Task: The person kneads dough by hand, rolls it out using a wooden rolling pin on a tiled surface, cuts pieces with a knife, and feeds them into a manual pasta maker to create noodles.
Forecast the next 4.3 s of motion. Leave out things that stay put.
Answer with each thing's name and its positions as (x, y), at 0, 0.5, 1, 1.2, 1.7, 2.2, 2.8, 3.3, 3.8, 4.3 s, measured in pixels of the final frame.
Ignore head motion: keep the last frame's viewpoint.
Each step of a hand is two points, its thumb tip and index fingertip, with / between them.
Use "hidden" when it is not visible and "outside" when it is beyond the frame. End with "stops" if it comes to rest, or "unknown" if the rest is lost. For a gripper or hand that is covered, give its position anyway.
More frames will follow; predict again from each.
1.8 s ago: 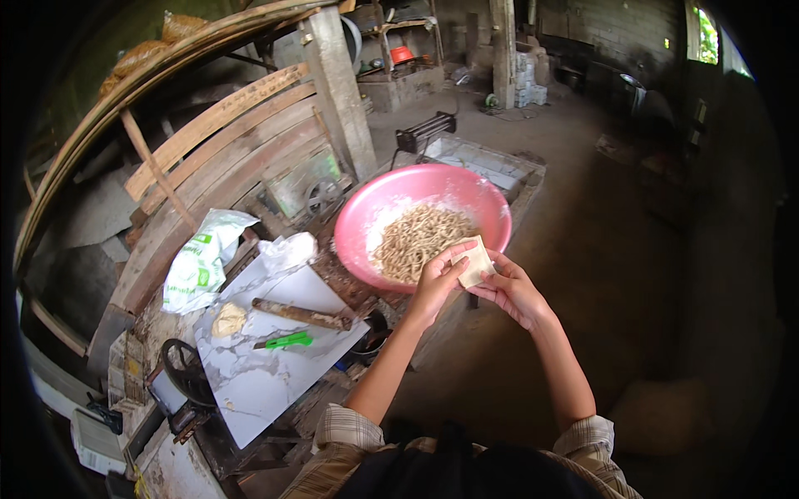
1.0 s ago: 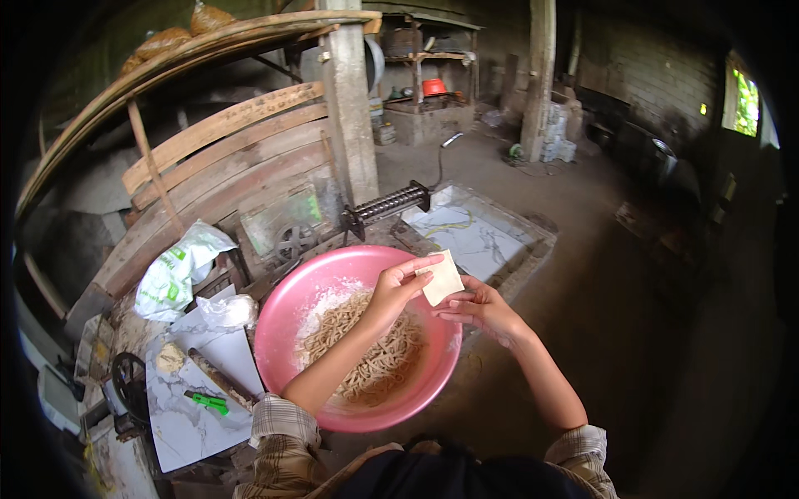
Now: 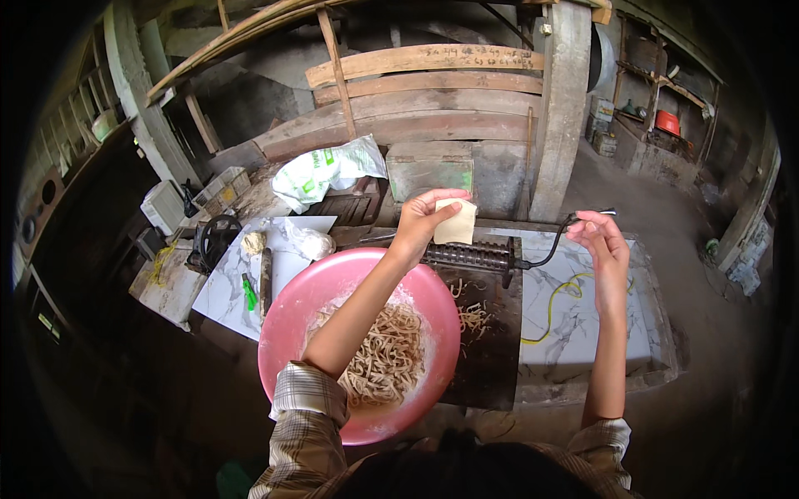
flat square dough sheet: (456, 222) (456, 226) (457, 227) (459, 229) (461, 228) (452, 242) (452, 242) (452, 242) (452, 242) hidden
metal crank handle of noodle cutter: (563, 227) (563, 227) (563, 227) (563, 227) (551, 235) (544, 292) (562, 232) (539, 286) (560, 268) (543, 240)
left hand: (459, 205)/(464, 193) (462, 214)/(470, 195) (460, 222)/(466, 205) (462, 219)/(464, 209) (467, 221)/(469, 208) (435, 277)/(444, 278) (439, 263)/(448, 259) (428, 252)/(443, 239) (435, 252)/(447, 240) (440, 258)/(452, 248)
right hand: (589, 223)/(578, 215) (497, 229)/(500, 211) (472, 225)/(479, 216) (559, 211)/(553, 198) (557, 209)/(560, 222) (550, 317)/(551, 331) (583, 179)/(590, 200) (548, 303)/(550, 322) (603, 236)/(604, 258) (563, 200)/(564, 217)

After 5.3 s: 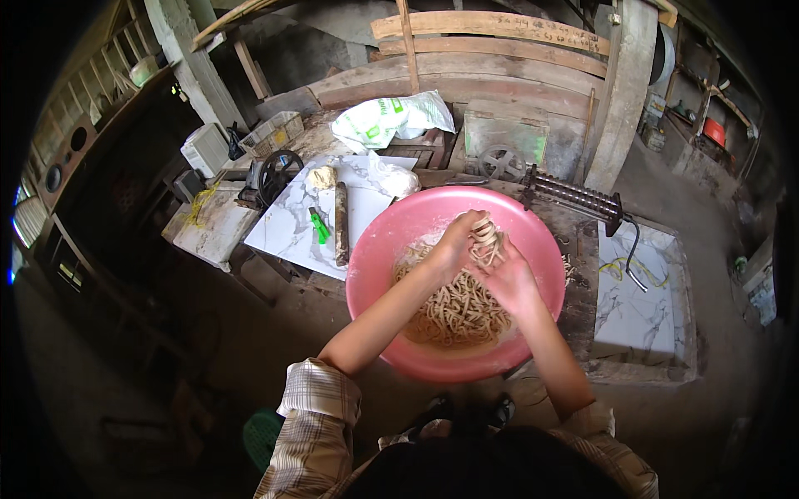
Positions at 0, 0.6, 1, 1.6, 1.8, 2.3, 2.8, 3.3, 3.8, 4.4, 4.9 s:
large lump of dough: (321, 178) (321, 178) (321, 178) (321, 178) (321, 178) (321, 178) (321, 178) (321, 178) (321, 178) (336, 186) (336, 183)
left hand: (480, 213)/(490, 226) (465, 239)/(451, 241) (451, 239)/(447, 236) (325, 396)/(334, 406) (329, 477)/(333, 481) (314, 447)/(318, 447) (305, 416)/(310, 417) (265, 301)/(269, 305) (309, 187)/(311, 183) (339, 175)/(340, 175) (332, 167)/(335, 175)
right hand: (504, 233)/(484, 235) (499, 249)/(492, 242) (497, 242)/(483, 229) (577, 420)/(579, 418) (515, 465)/(517, 465) (472, 388)/(468, 389) (386, 399)/(385, 402) (284, 285)/(280, 286) (333, 181)/(339, 173) (347, 170)/(351, 177) (359, 167)/(356, 180)

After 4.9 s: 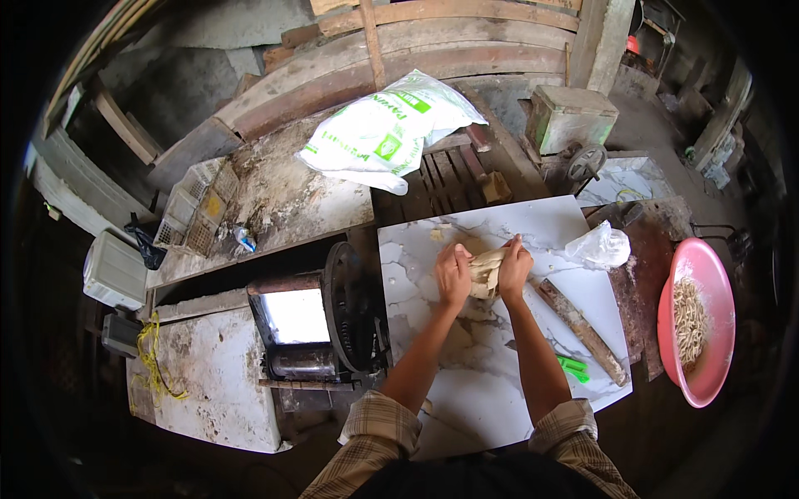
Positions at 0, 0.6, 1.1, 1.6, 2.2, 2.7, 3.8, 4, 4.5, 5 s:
large lump of dough: (484, 271) (484, 280) (483, 291) (479, 282) (495, 262) (452, 255) (467, 256) (472, 258) (471, 264) (456, 254)
left hand: (459, 245)/(466, 256) (503, 297)/(495, 291) (473, 268)/(474, 271) (457, 246)/(470, 263) (498, 236)/(499, 219) (441, 243)/(442, 250) (451, 228)/(449, 241) (458, 228)/(453, 241) (479, 278)/(478, 253) (472, 273)/(470, 257)
right hand: (519, 233)/(502, 251) (509, 247)/(506, 253) (491, 264)/(491, 268) (491, 242)/(491, 257) (512, 230)/(494, 231) (464, 225)/(459, 243) (466, 262)/(471, 245) (475, 258)/(474, 249) (482, 274)/(485, 264) (484, 260)/(486, 261)

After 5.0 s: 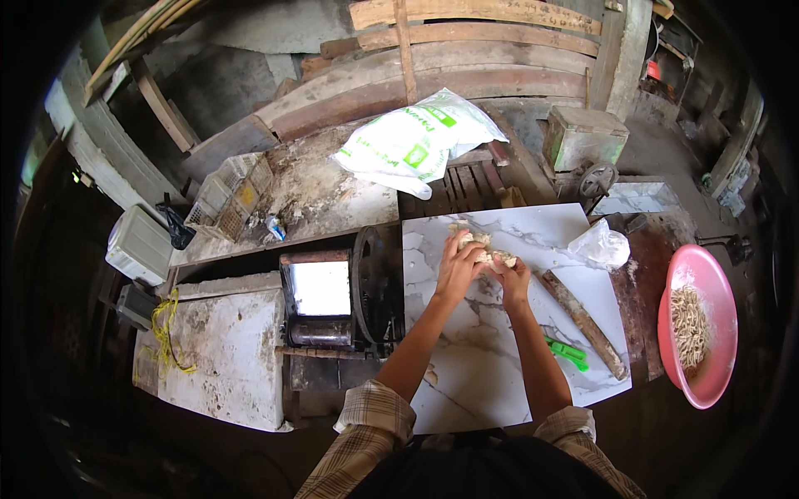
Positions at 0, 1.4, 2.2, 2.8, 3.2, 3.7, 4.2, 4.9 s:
small ball of dough: (504, 259) hidden (556, 345) (526, 346) (504, 347) (535, 356) (505, 360) (507, 374)
left hand: (484, 265)/(482, 250) (555, 313)/(567, 323) (486, 360)/(482, 324) (515, 333)/(528, 319) (468, 329)/(507, 316) (462, 347)/(487, 310) (486, 323)/(502, 346) (500, 350)/(512, 332)
right hand: (496, 255)/(497, 257) (594, 315)/(606, 296) (569, 308)/(556, 335) (553, 328)/(558, 297) (511, 355)/(505, 330) (550, 319)/(538, 345) (557, 333)/(552, 315) (510, 357)/(495, 334)

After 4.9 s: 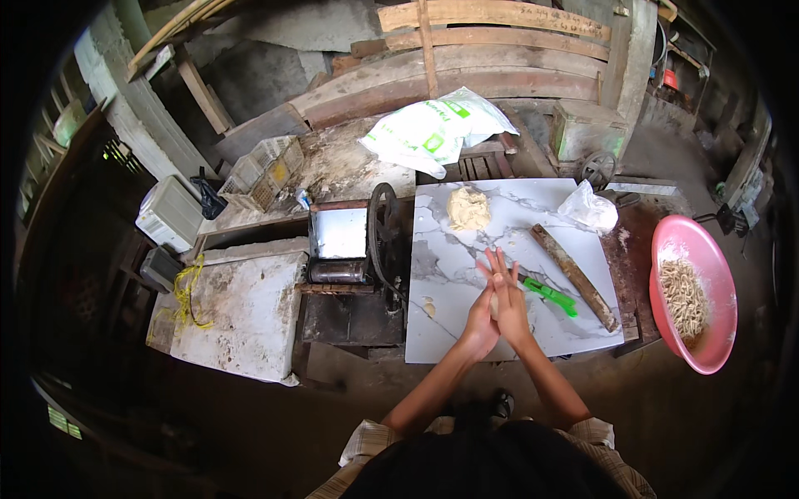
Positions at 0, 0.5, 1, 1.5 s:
left hand: (488, 280)/(502, 272) (493, 282)/(506, 262) (489, 268)/(500, 251) (462, 251)/(479, 245)
right hand: (495, 279)/(482, 261) (509, 277)/(499, 253) (500, 288)/(501, 253) (505, 293)/(500, 263)

